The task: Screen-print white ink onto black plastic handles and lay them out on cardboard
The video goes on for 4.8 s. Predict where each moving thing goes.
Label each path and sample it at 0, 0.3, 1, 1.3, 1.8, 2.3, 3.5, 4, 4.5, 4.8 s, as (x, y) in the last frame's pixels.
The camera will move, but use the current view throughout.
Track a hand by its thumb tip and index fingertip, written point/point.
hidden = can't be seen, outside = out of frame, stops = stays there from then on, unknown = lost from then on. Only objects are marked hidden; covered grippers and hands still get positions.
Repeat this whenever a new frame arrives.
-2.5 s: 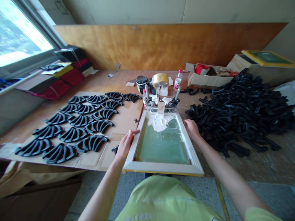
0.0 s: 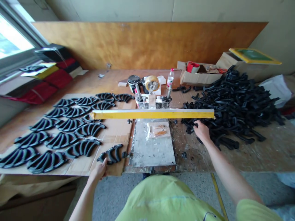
screen-printing frame with green mesh: (153, 114) (153, 114) (152, 139) (153, 141) (153, 143) (151, 143) (158, 112) (158, 112) (157, 133) (155, 142)
small wooden squeegee: (152, 101) (152, 101) (152, 101) (146, 114) (147, 128) (148, 112) (150, 102) (150, 102) (150, 102) (150, 113)
black plastic handle: (195, 125) (160, 130) hidden hidden hidden hidden (95, 166) (92, 164) stops
left hand: (107, 159)/(107, 171) (116, 135)/(117, 139) (121, 132)/(129, 131) (134, 143)/(133, 137) (134, 143)/(134, 139) (129, 140)/(130, 135) (103, 163)/(107, 170) (110, 134)/(113, 137) (116, 126)/(128, 126) (134, 144)/(132, 138)
right hand: (193, 127)/(193, 123) (164, 125)/(166, 128) unknown

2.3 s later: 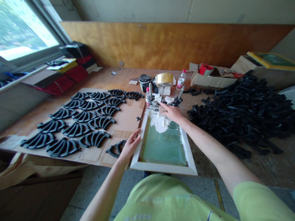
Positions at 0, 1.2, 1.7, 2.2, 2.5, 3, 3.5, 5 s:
screen-printing frame with green mesh: (163, 141) (173, 112) (173, 112) (167, 132) (163, 141) (163, 141) (164, 142) (182, 102)
small wooden squeegee: (163, 110) (163, 101) (163, 101) (163, 101) (162, 112) (163, 126) (162, 112) hidden
left hand: (140, 135)/(140, 131) (113, 154)/(115, 161) (122, 128)/(125, 131) (132, 121)/(141, 122) (143, 140)/(141, 134) (143, 140)/(142, 136) (141, 137)/(141, 132) (101, 160)/(107, 165)

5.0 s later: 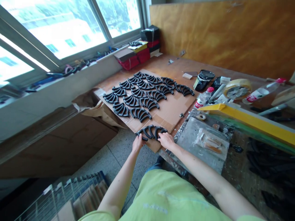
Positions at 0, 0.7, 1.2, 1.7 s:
bunch of nested black handles: (152, 132) (153, 126) (151, 126) (156, 119)
left hand: (142, 134)/(143, 139) (144, 130)/(145, 137) (145, 131)/(146, 137) (151, 125)/(151, 129)
right hand: (159, 139)/(160, 137) (159, 131)/(160, 129) (151, 134)/(150, 126) (154, 127)/(155, 122)

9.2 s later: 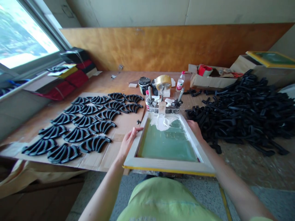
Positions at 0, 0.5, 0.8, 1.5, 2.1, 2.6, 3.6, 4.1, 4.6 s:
screen-printing frame with green mesh: (166, 139) (164, 144) (164, 144) (175, 119) (168, 117) (168, 117) (164, 144) (171, 125) (168, 138)
small wooden squeegee: (162, 109) (162, 128) (163, 126) (163, 103) stops
black plastic handle: hidden hidden hidden (165, 132) (139, 145) (124, 145) stops
black plastic handle: hidden hidden hidden hidden hidden (184, 131) (169, 134) (161, 136) hidden
left hand: (136, 129)/(142, 129) (144, 142)/(143, 136) (144, 142)/(143, 137) (132, 112)/(140, 112) (139, 143)/(142, 149) (129, 140)/(126, 147) (144, 143)/(142, 136) (131, 117)/(140, 116) (135, 128)/(141, 129)

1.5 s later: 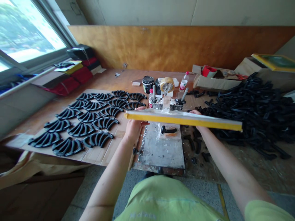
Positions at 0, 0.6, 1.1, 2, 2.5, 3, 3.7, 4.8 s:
screen-printing frame with green mesh: (177, 118) (171, 116) (171, 116) (166, 143) (175, 123) (171, 136) (166, 142) (178, 117)
small wooden squeegee: (166, 103) (166, 103) (166, 103) (166, 103) (166, 103) (166, 103) (166, 129) (167, 103)
black plastic handle: (168, 130) (142, 142) (127, 141) stops
black plastic handle: hidden hidden (187, 130) (172, 133) (164, 134) hidden hidden (168, 130)
left hand: (138, 108)/(145, 109) (142, 140)/(144, 146) (132, 137)/(128, 144) (147, 140)/(144, 133) (137, 113)/(144, 113) (139, 125)/(145, 126) (147, 140)/(145, 134) (138, 110)/(144, 109)
right hand: (185, 114)/(184, 114) (174, 141)/(172, 139) (184, 132)/(184, 132) (171, 111)/(169, 103) (166, 135)/(164, 129) (193, 123)/(190, 122) (171, 130)/(167, 132) unknown

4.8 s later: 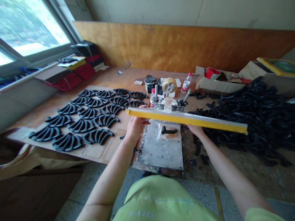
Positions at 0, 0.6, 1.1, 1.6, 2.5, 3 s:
screen-printing frame with green mesh: (180, 118) (177, 116) (177, 116) (177, 116) (171, 135) (167, 142)
small wooden squeegee: (168, 103) (168, 103) (168, 103) (168, 103) (168, 103) (167, 121)
black plastic handle: (169, 131) (136, 142) (124, 143) stops
black plastic handle: (198, 146) (198, 146) (199, 143) (188, 130) hidden hidden
left hand: (140, 109)/(146, 108) (133, 140)/(136, 142) (123, 143)/(127, 149) (127, 132)/(128, 136) (141, 124)/(145, 126) (147, 139)/(146, 134)

